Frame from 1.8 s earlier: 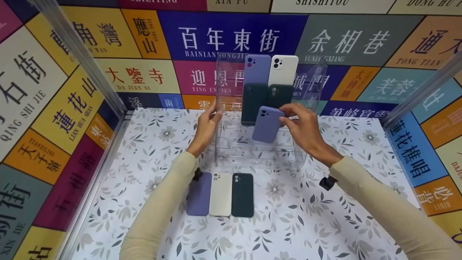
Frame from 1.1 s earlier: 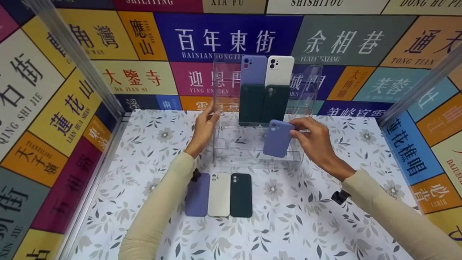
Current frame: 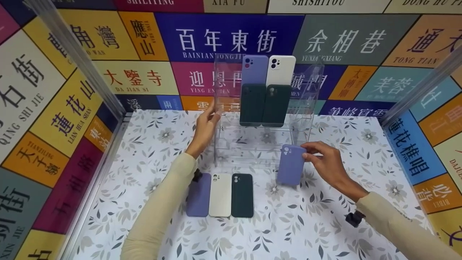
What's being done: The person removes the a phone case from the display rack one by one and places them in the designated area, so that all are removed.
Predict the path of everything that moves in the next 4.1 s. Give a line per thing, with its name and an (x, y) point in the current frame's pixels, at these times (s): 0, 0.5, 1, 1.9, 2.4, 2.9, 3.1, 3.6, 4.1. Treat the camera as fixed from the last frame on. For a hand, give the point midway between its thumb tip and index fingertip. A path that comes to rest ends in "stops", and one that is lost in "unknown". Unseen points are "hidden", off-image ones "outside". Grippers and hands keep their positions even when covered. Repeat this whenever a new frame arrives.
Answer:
light purple phone case: (291, 165) (282, 182) (272, 192) (264, 195) (261, 195) stops
right hand: (307, 148) (295, 161) (284, 170) (274, 173) (271, 172) (269, 173) (271, 171) (285, 162) (293, 152)

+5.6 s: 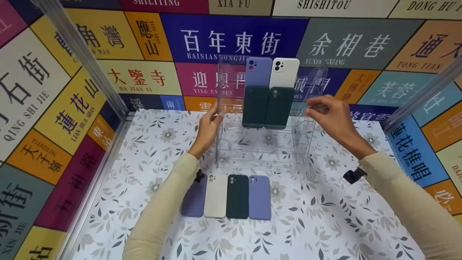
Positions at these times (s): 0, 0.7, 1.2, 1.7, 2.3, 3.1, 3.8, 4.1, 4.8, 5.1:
dark green phone case: (279, 107) (279, 107) (280, 107) (281, 110) (296, 110) (300, 137) (303, 156) (300, 167) (294, 186) (290, 192)
right hand: (310, 104) (299, 94) (296, 92) (298, 94) (315, 95) (320, 121) (322, 139) (317, 150) (309, 164) (303, 170)

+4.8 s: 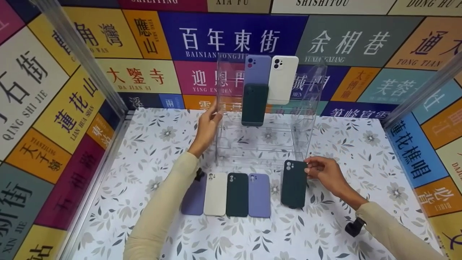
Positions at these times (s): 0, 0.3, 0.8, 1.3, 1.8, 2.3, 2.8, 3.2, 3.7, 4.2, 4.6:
dark green phone case: (294, 184) (290, 190) (285, 195) (280, 196) stops
right hand: (309, 162) (303, 168) (296, 173) (292, 174) (288, 174) (289, 172) (300, 160) (310, 145) (319, 127) (317, 116) (309, 108)

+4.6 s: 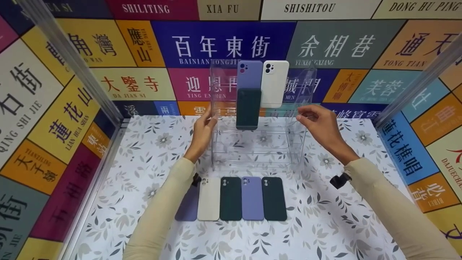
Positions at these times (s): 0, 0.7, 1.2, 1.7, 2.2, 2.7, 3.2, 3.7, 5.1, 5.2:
dark green phone case: (248, 108) (248, 108) (248, 108) (248, 108) (248, 107) (249, 108) (262, 101) (278, 107) (297, 149) (298, 153)
right hand: (301, 110) (287, 102) (276, 93) (266, 92) (262, 92) (263, 93) (279, 85) (296, 90) (313, 132) (313, 135)

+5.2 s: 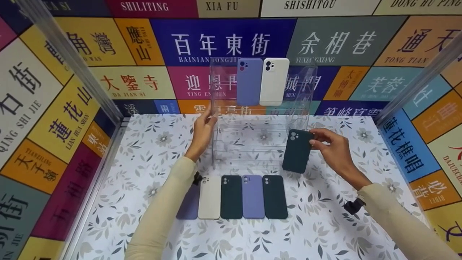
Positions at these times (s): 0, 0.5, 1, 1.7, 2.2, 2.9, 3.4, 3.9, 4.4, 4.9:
dark green phone case: (298, 151) (303, 167) (303, 187) (299, 197) (296, 198) stops
right hand: (314, 133) (318, 147) (314, 165) (308, 175) (306, 175) (303, 176) (302, 176) (309, 166) (322, 150) (330, 127)

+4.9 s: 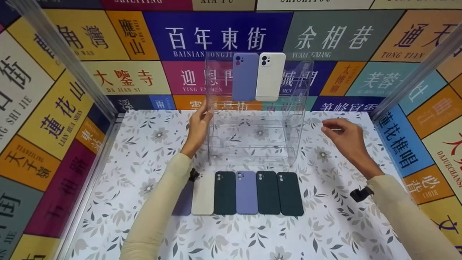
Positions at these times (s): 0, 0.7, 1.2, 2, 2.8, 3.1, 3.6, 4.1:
white phone case: (270, 77) (270, 77) (270, 77) (270, 77) (271, 78) (276, 75) (285, 74) (290, 90)
right hand: (326, 122) (321, 95) (310, 81) (288, 59) (286, 58) (293, 56) (305, 53) (309, 71)

